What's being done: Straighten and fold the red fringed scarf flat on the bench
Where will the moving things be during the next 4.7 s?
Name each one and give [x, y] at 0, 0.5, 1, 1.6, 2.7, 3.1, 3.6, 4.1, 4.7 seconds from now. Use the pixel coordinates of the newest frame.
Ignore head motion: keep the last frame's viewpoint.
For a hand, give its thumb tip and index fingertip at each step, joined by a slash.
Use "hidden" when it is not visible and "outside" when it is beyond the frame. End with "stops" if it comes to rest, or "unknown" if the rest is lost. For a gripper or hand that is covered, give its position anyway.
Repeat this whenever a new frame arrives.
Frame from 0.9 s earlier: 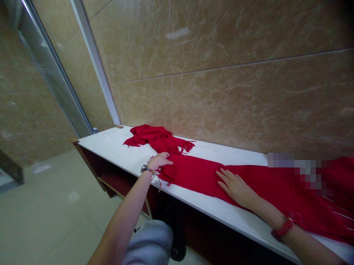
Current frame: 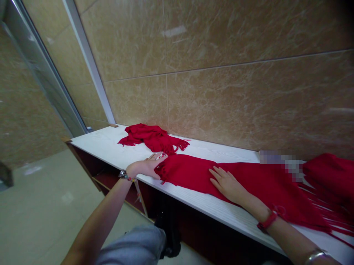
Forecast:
red fringed scarf: [212, 177] [213, 176] [213, 177] [214, 178] [214, 178] [215, 177] [218, 177] [216, 176] [220, 176]
left hand: [158, 181]/[168, 157] [156, 162]/[168, 156] [156, 172]/[161, 152] [154, 165]/[164, 154] [164, 159]/[162, 158] [173, 168]/[179, 168] [171, 163]/[175, 157] [173, 157]/[176, 151] [182, 168]/[181, 157]

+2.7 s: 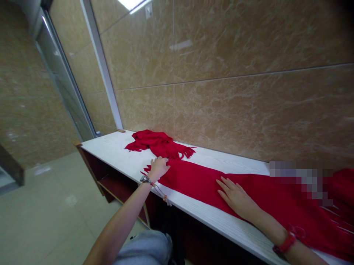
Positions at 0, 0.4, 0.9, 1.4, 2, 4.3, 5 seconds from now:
red fringed scarf: [221, 188] [223, 189] [226, 188] [224, 187] [228, 188] [219, 186] [216, 185]
left hand: [170, 166]/[168, 165] [179, 176]/[185, 176] [177, 171]/[181, 165] [179, 165]/[182, 159] [188, 177]/[187, 165] [145, 168]/[148, 169] [162, 179]/[172, 173]
right hand: [219, 191]/[216, 181] [220, 191]/[217, 181] [186, 176]/[185, 164] [193, 164]/[189, 169] [200, 161]/[196, 159] [170, 150]/[170, 152] [192, 187]/[188, 176]

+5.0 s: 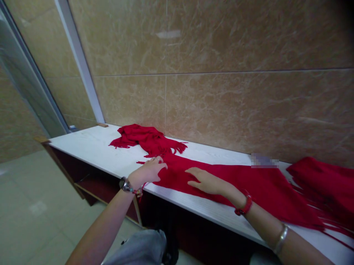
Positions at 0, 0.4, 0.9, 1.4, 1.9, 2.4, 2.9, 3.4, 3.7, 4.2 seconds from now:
red fringed scarf: [211, 178] [215, 178] [218, 180] stops
left hand: [157, 177]/[166, 170] [155, 175]/[163, 176] [162, 173]/[164, 173] [154, 178]/[159, 181] [154, 175]/[161, 173] [152, 177]/[157, 181] [148, 180]/[152, 185] [156, 183]/[160, 182] [149, 178]/[153, 180] [147, 180]/[150, 185]
right hand: [188, 182]/[183, 172] [203, 194]/[194, 189] [213, 196]/[199, 188] [210, 197]/[204, 195] [198, 195]/[195, 193] [194, 190]/[189, 192] [197, 196]/[193, 197] [196, 193]/[192, 192] [196, 192]/[189, 188] [196, 195]/[187, 191]

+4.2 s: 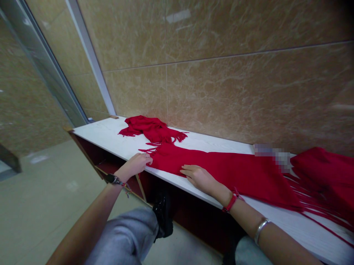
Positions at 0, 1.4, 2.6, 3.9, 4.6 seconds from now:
left hand: [146, 162]/[149, 167] [170, 144]/[172, 146] [176, 150]/[176, 147] [187, 154]/[186, 149] [200, 156]/[201, 150]
right hand: [186, 176]/[179, 172] [186, 169]/[185, 160] [188, 170]/[187, 163] [209, 163]/[214, 156] [226, 163]/[227, 155]

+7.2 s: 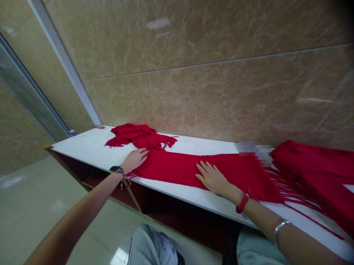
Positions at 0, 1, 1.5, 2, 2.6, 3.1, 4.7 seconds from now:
left hand: [147, 157]/[150, 153] [141, 167]/[143, 170] [141, 171]/[144, 173] [140, 169]/[145, 171] [136, 174]/[140, 175] [138, 153]/[140, 153] unknown
right hand: [197, 175]/[197, 165] [172, 179]/[169, 180] [173, 178]/[173, 181] [174, 176]/[173, 180] [178, 186]/[173, 185] [179, 179]/[173, 179] [177, 181]/[173, 181]

